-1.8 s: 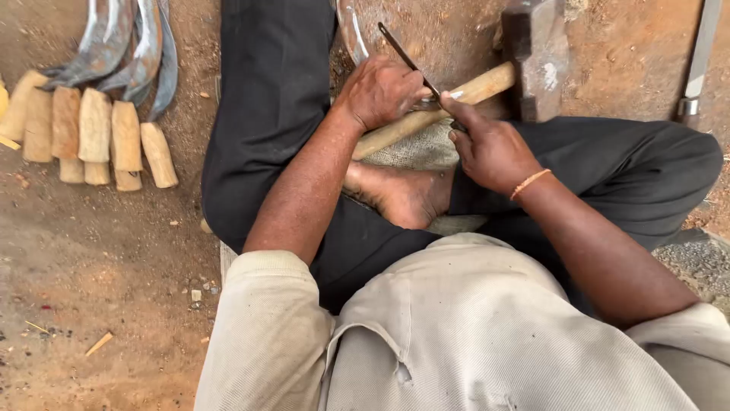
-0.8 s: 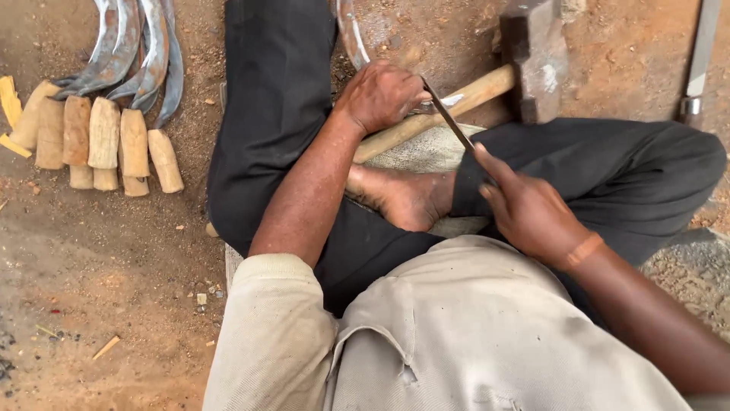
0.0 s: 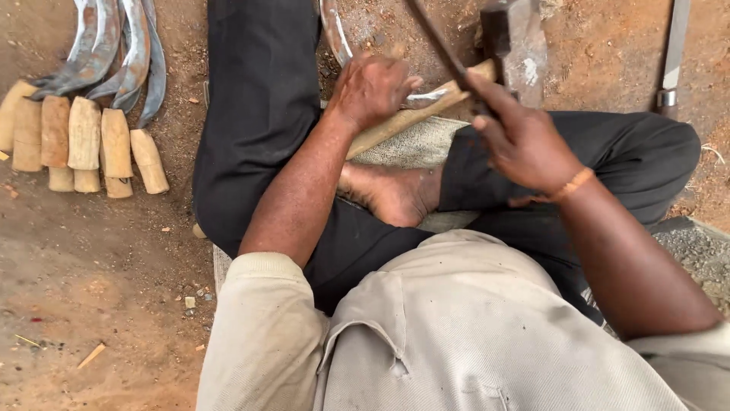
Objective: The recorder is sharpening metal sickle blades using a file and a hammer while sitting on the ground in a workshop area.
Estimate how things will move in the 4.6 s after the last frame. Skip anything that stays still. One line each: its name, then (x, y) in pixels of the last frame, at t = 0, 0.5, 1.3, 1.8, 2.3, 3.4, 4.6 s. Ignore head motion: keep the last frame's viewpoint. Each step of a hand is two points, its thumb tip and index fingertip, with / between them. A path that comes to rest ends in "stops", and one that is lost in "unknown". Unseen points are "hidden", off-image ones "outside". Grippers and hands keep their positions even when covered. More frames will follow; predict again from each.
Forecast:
flat file with wooden handle: (449, 63) (459, 116) (421, 77) (419, 72) (438, 94) (471, 90) (425, 74)
left hand: (418, 79)/(399, 80) (424, 84)/(399, 85) (424, 86)/(403, 86) (425, 85)/(399, 86) (425, 88)/(405, 85) (425, 75)/(399, 87) (432, 86)/(406, 88)
right hand: (473, 121)/(472, 73) (497, 172)/(485, 126) (465, 134)/(454, 96) (453, 128)/(444, 90) (470, 149)/(461, 106) (509, 147)/(500, 98) (463, 124)/(454, 85)

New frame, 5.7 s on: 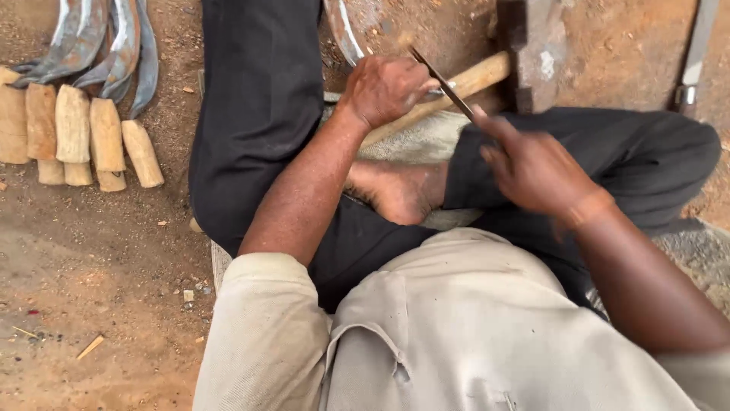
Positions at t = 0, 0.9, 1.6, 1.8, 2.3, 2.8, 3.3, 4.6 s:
flat file with wooden handle: (454, 98) (509, 52) (433, 70) (473, 115) (451, 93) (420, 54) (438, 79) (602, 77)
sickle with yellow-green handle: (351, 50) (365, 73) (343, 52) (345, 55) (351, 58) (348, 52) (342, 54) (394, 97)
left hand: (431, 88)/(412, 86) (362, 12)/outside (432, 84)/(417, 75) (432, 82)/(413, 82) (439, 89)/(417, 86) (445, 101)/(414, 83) (435, 81)/(413, 81) outside
right hand: (484, 160)/(477, 117) (523, 120)/(532, 69) (469, 133)/(462, 90) (514, 181)/(506, 134) (477, 149)/(472, 105) (460, 113)/(453, 70) (469, 137)/(464, 93) (584, 139)/(594, 97)

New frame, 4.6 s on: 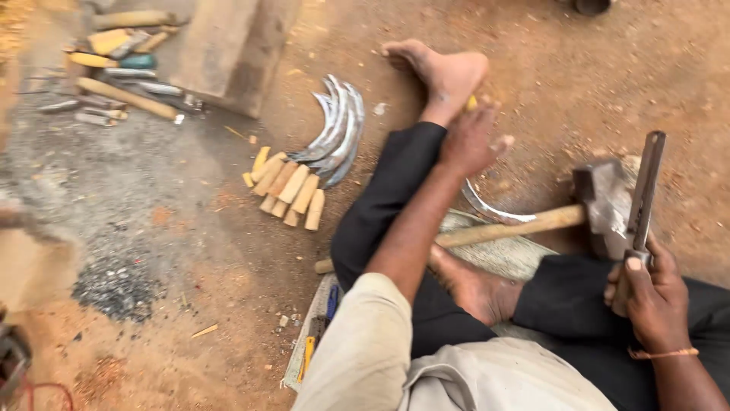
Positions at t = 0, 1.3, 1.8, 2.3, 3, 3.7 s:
flat file with wooden handle: (641, 217) (703, 223) (653, 209) (600, 220) (603, 211) (551, 232)
sickle with yellow-green handle: (476, 201) (535, 191) (511, 128) (550, 155) (469, 221) (468, 218)
left hand: (507, 135)/(489, 97) (499, 251)/(491, 228) (488, 249)/(479, 217) (486, 277)/(499, 246) (455, 319)/(453, 286) (453, 311)/(448, 279)
right hand: (629, 260)/(639, 233) (672, 259)/(684, 231) (647, 246)/(643, 230) (608, 243)/(603, 214) (600, 231)/(617, 200) (559, 249)/(561, 208)

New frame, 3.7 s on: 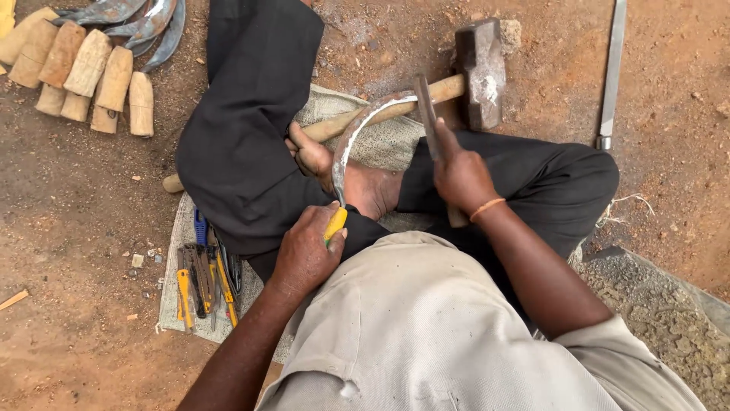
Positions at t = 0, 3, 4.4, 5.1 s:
flat file with wooden handle: (433, 137) (460, 122) (489, 84) (456, 115)
sickle with yellow-green handle: (351, 131) (372, 136) (372, 128) (373, 129)
left hand: (343, 234)/(334, 201) outside (363, 227)/(349, 206) (362, 221)/(355, 191)
right hand: (442, 154)/(442, 110) (464, 141)/(467, 100) (495, 112)/(503, 68) (455, 128)/(452, 94)

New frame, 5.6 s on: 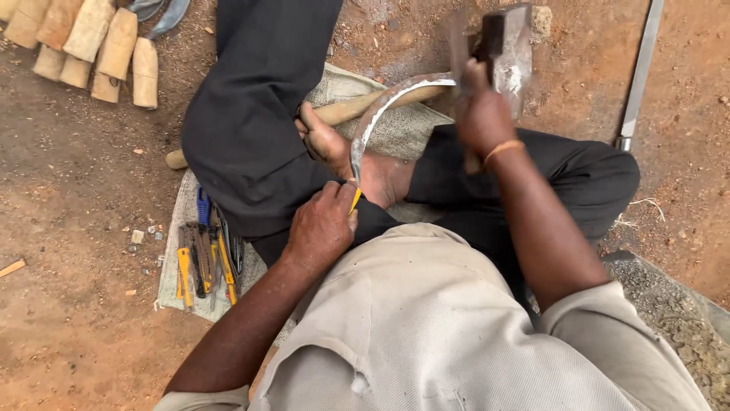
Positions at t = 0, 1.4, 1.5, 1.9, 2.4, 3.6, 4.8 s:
flat file with wooden handle: (463, 82) (438, 123) (439, 124) (406, 178) (499, 141) (396, 167) (445, 164)
sickle with yellow-green handle: (372, 114) (376, 128) (377, 125) (385, 128) (429, 98) (389, 125) hidden
left hand: (355, 218)/(352, 187) (356, 214)/(357, 185) (356, 213)/(357, 184) (356, 215)/(358, 187) (382, 218)/(377, 181) (323, 179)/(330, 174) (49, 147)/outside
right hand: (455, 116)/(456, 87) (446, 155)/(431, 120) (434, 153)/(423, 120) (416, 179)/(406, 150) (473, 188)/(507, 135) (407, 194)/(407, 164) (381, 225)/(370, 207)

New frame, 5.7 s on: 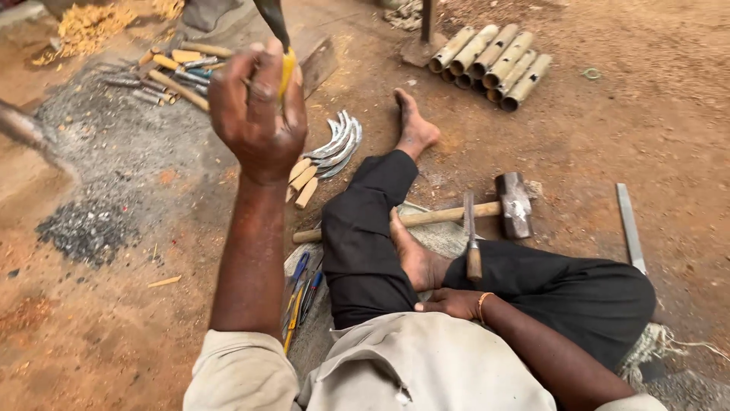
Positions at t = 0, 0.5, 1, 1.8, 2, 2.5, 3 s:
flat file with wooden handle: (471, 234) (471, 234) (451, 248) (574, 251) (567, 263) (492, 188) (507, 202)
sickle with yellow-green handle: (271, 14) outside (395, 24) (515, 197) (488, 227) (468, 213) (468, 213)
left hand: (296, 68)/(273, 45) outside (410, 86)/(384, 44) (463, 198)/(475, 199) (461, 209)/(465, 213) (480, 208)/(485, 205) (493, 215)/(499, 197)
right hand: (417, 306)/(428, 313) (414, 287)/(421, 298) (452, 274)/(459, 262) (551, 293)/(571, 280) (555, 305)/(578, 288) (564, 225)/(585, 207) (537, 228)/(537, 211)

